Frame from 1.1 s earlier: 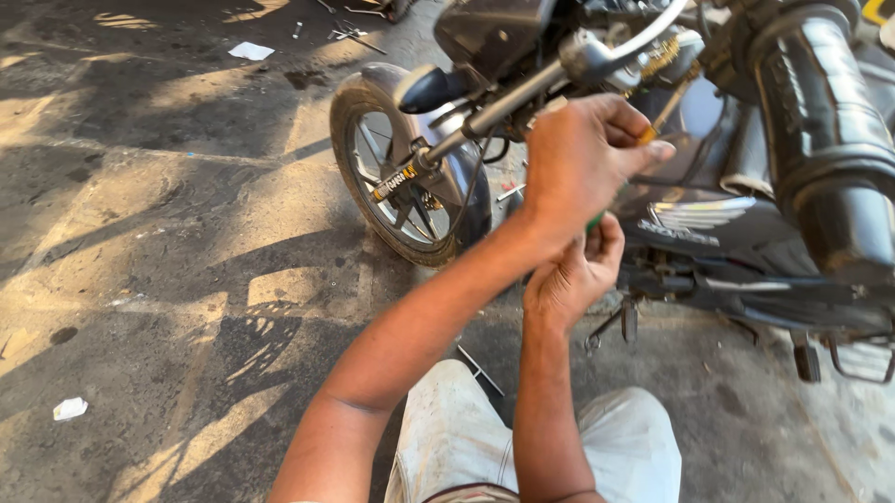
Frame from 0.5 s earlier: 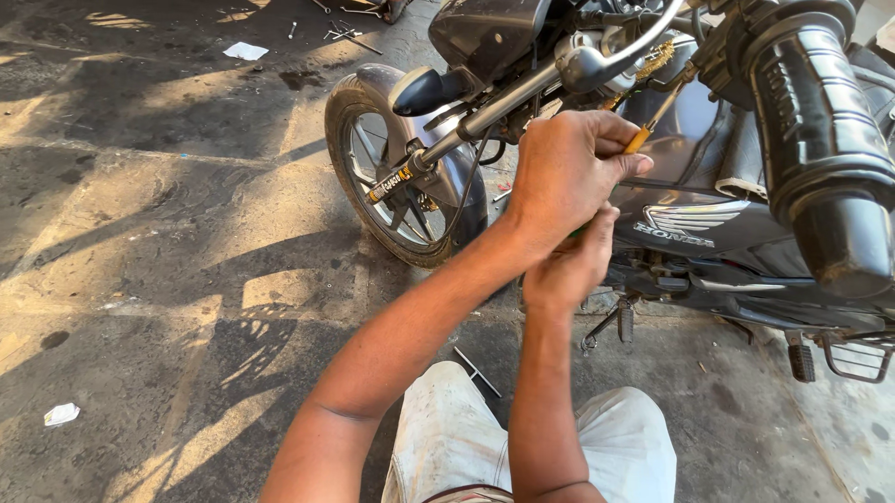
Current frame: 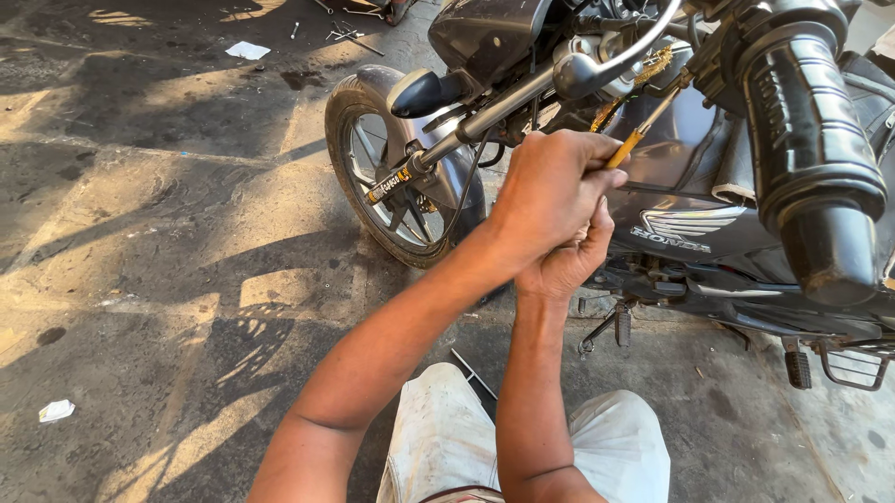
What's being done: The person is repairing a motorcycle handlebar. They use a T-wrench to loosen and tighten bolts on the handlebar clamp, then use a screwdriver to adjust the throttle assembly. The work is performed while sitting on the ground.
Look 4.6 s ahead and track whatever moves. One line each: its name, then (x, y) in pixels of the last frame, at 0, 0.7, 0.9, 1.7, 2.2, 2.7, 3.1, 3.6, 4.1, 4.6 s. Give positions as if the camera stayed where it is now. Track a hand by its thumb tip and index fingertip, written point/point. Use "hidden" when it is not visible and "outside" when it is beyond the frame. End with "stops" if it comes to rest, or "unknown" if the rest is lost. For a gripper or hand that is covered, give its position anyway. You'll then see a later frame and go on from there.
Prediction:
green-handled screwdriver with yellow shaft: (617, 158) (596, 153) (594, 152) (597, 144) (594, 153) (598, 158) (602, 162) (616, 170) (625, 172) (617, 168)
motorcycle handlebar with black grip: (794, 91) (794, 91) (794, 91) (794, 91) (794, 91) (794, 91) (733, 53) (767, 61) (777, 69) (768, 73)
left hand: (615, 179)/(617, 167) (603, 183)/(588, 151) (603, 177)/(588, 146) (597, 184)/(588, 152) (597, 193)/(595, 152) (839, 199)/(839, 155) outside/(848, 236) outside/(825, 252) outside/(821, 254) (892, 299)/(824, 257)
right hand: (597, 220)/(573, 191) (579, 203)/(557, 176) (553, 214)/(547, 191) (545, 201)/(553, 176) (577, 202)/(552, 178) (539, 207)/(518, 199) (602, 187)/(572, 189) (624, 187)/(590, 195) (637, 186)/(595, 201) (615, 176)/(589, 187)

